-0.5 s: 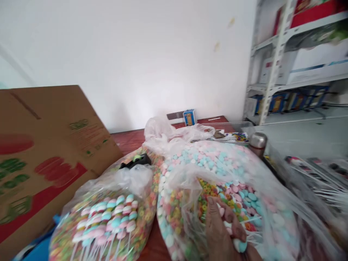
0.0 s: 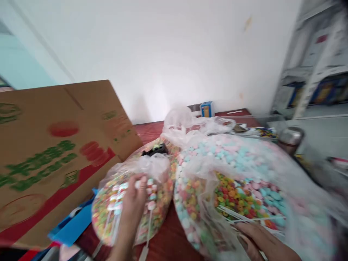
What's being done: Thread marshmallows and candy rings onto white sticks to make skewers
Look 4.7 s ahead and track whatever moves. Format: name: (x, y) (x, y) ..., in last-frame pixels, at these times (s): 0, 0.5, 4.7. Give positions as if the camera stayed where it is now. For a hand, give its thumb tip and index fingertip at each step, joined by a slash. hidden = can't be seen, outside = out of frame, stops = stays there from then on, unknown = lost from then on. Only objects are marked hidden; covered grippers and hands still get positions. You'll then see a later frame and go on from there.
left hand: (153, 178)/(150, 179) (182, 174)/(169, 158) (231, 183)/(234, 179)

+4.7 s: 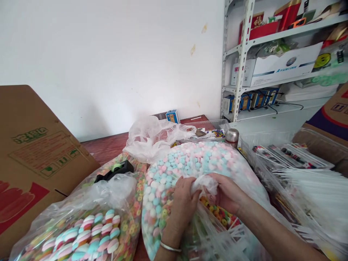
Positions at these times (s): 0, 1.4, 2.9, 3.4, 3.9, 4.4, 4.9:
clear plastic bag of marshmallows and candy rings: (204, 199) (202, 192) (207, 200) (207, 203) (202, 197) (204, 195) (203, 192)
left hand: (198, 190)/(200, 185) (208, 169)/(208, 168) (211, 186)/(212, 183) (211, 186)/(214, 181) (204, 174)/(206, 171) (198, 180)/(205, 176) (201, 169)/(202, 169)
right hand: (205, 177)/(204, 184) (196, 167)/(190, 163) (208, 180)/(200, 177) (211, 185)/(209, 198) (208, 184)/(195, 176) (201, 165)/(199, 171) (198, 157)/(197, 158)

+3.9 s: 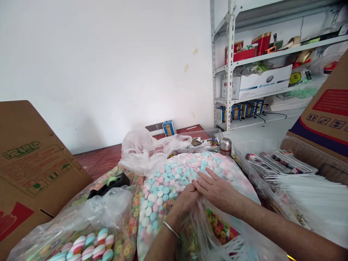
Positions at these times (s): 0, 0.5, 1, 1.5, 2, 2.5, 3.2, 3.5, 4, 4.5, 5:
clear plastic bag of marshmallows and candy rings: (200, 208) (202, 206) (201, 203) (201, 203) (200, 204) (201, 203) stops
left hand: (202, 184)/(203, 181) (196, 191)/(202, 187) (199, 179)/(199, 179) (197, 180)/(198, 181) (191, 183)/(190, 188) (191, 183)/(189, 177) (201, 182)/(198, 181) (210, 197)/(207, 190) (195, 177)/(203, 190) (203, 197)/(201, 188) (191, 185)/(189, 171)
right hand: (206, 194)/(192, 187) (198, 175)/(197, 181) (195, 167)/(194, 168) (197, 173)/(199, 176) (203, 180)/(206, 172) (209, 175)/(208, 176) (204, 182)/(202, 181) (201, 187)/(194, 185) (204, 182)/(204, 188) (194, 174)/(188, 172) (194, 183)/(191, 181)

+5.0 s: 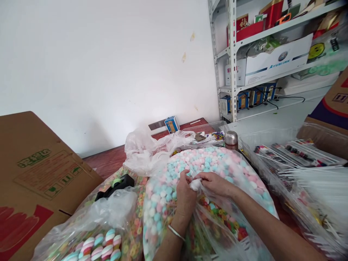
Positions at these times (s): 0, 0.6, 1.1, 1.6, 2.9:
clear plastic bag of marshmallows and candy rings: (204, 202) (205, 201) (207, 209) (215, 221) (214, 224)
small bunch of white sticks: (242, 253) (242, 253) (242, 253) (242, 253) (225, 244)
left hand: (193, 184)/(190, 170) (196, 192)/(204, 188) (198, 208)/(201, 193) outside outside
right hand: (196, 182)/(193, 180) (201, 179)/(201, 174) (214, 175)/(209, 168) (267, 246)/(249, 221) (250, 240)/(241, 235)

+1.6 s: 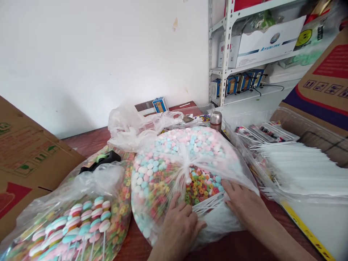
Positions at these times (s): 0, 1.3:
small bunch of white sticks: (209, 204) (199, 198)
left hand: (205, 221)/(197, 225) (201, 228)/(192, 211)
right hand: (230, 197)/(220, 183) (218, 194)/(213, 193)

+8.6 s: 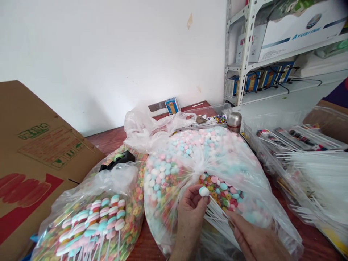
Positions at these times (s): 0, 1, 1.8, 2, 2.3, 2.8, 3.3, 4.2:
white skewer stick: (220, 210) (225, 217) (224, 201) (226, 201) (224, 202) (227, 205) (231, 207) (227, 186)
blue and white marshmallow: (204, 191) (219, 210) (219, 196) (221, 195) (219, 197) (221, 200) (224, 201) (222, 182)
yellow candy ring: hidden hidden hidden (204, 184) (209, 188) (215, 195) (219, 194) (218, 179)
left hand: (210, 196)/(203, 188) (216, 214)/(220, 206) (208, 188)/(210, 191) (206, 184)/(207, 187) (210, 185)/(208, 189) (215, 192)/(211, 190) (218, 193)/(218, 189) (214, 179)/(217, 177)
right hand: (234, 230)/(221, 216) (226, 222)/(219, 229) (235, 205)/(226, 205) (233, 204)/(225, 205) (231, 207)/(223, 208) (232, 210)/(223, 208) (238, 218)/(227, 211) (226, 185)/(221, 183)

